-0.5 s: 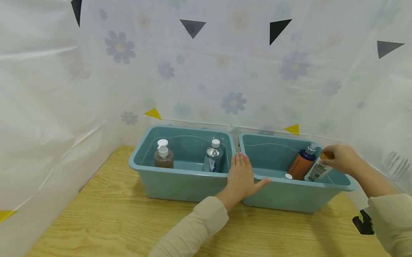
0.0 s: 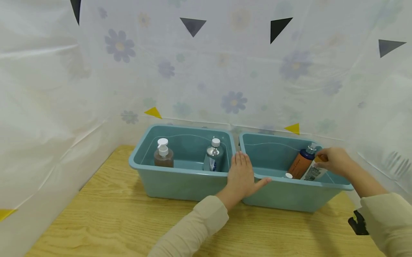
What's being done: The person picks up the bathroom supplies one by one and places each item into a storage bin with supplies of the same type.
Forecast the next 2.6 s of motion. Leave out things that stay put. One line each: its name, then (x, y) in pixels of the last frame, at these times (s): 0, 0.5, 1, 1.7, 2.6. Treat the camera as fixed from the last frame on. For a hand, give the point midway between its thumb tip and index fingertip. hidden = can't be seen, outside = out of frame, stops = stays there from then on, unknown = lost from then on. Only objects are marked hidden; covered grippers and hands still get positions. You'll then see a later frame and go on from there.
clear bottle with yellow cap: (315, 171) (308, 172) (304, 173) (309, 175) (275, 176)
right hand: (317, 161) (308, 164) (305, 166) (311, 169) (322, 160)

